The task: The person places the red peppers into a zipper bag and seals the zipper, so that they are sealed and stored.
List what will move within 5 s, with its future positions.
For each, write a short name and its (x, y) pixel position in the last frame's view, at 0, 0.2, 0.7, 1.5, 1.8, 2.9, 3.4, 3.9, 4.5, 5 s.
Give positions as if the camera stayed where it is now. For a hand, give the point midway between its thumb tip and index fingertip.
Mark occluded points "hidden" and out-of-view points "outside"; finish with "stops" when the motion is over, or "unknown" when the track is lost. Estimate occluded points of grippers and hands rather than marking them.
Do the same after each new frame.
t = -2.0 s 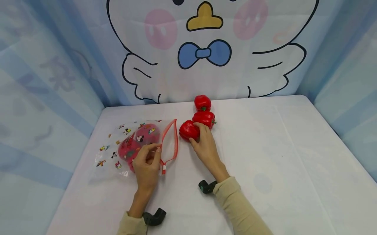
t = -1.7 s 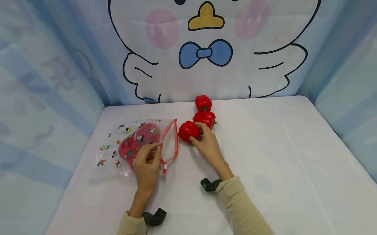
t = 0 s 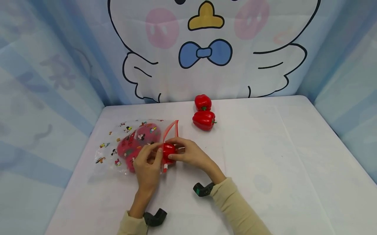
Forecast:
red bell pepper: (167, 153) (166, 154) (160, 155) (153, 155) (152, 155) hidden hidden hidden hidden hidden
right hand: (169, 149) (168, 150) (165, 151) (163, 152) (164, 152) (215, 121) (212, 123) (209, 121) (208, 122) (207, 125)

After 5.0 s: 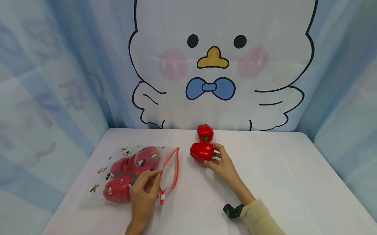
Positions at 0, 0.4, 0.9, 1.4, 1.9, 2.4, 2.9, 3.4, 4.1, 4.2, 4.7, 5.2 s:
red bell pepper: (201, 152) (194, 160) (184, 168) (176, 172) (172, 175) (169, 176) (169, 177) (167, 177) (165, 177) (165, 175) (165, 173) (164, 172)
right hand: (208, 152) (202, 159) (192, 167) (183, 171) (178, 173) (175, 173) (174, 175) (172, 176) (169, 174) (169, 174) (170, 171) (172, 170)

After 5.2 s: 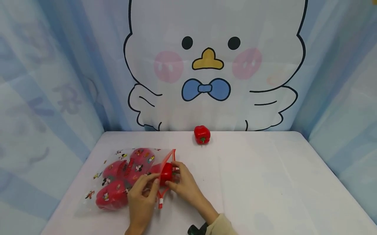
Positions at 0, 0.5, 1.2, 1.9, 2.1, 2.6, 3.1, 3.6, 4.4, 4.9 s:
red bell pepper: (163, 174) (162, 173) (162, 166) stops
red bell pepper: (202, 134) (202, 134) (202, 134) (202, 134) (202, 134) (202, 134) (202, 134) (202, 134) (199, 144) (193, 151)
right hand: (170, 172) (170, 172) (183, 163) (205, 140) (203, 138) (202, 136) (202, 136) (203, 136) (203, 146) (199, 151)

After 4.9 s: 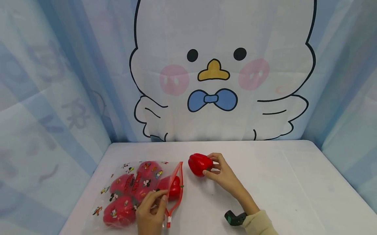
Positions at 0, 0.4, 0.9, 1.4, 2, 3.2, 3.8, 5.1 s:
red bell pepper: (200, 164) (199, 169) (193, 182) (191, 188) (189, 199) (182, 198) (179, 194) (174, 196)
right hand: (207, 163) (206, 167) (201, 176) (200, 182) (198, 194) (186, 195) (179, 193) (178, 192)

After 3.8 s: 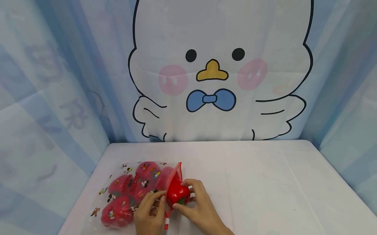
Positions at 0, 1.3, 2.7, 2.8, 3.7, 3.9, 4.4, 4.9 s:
red bell pepper: (178, 194) (172, 196) (156, 196) (156, 196) (155, 196) stops
left hand: (167, 193) (172, 194) (180, 191) stops
right hand: (178, 193) (176, 192) (173, 195) (173, 194) (183, 181) (181, 181) (179, 182) (177, 185)

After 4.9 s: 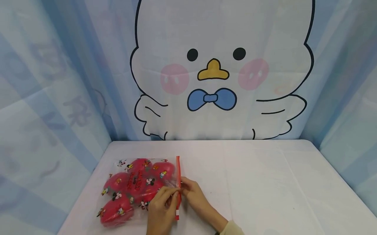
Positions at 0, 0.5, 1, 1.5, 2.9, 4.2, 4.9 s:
red bell pepper: (164, 172) (165, 171) (165, 171) (166, 171) (155, 173) (166, 171) (165, 170)
red bell pepper: (153, 193) (153, 193) (153, 192) (153, 192) (150, 197) hidden (159, 198)
left hand: (181, 191) (180, 190) (180, 190) (180, 189) (177, 189) (172, 185) (161, 178)
right hand: (177, 184) (178, 183) (177, 172) (178, 175) (170, 184) (178, 184) (175, 188)

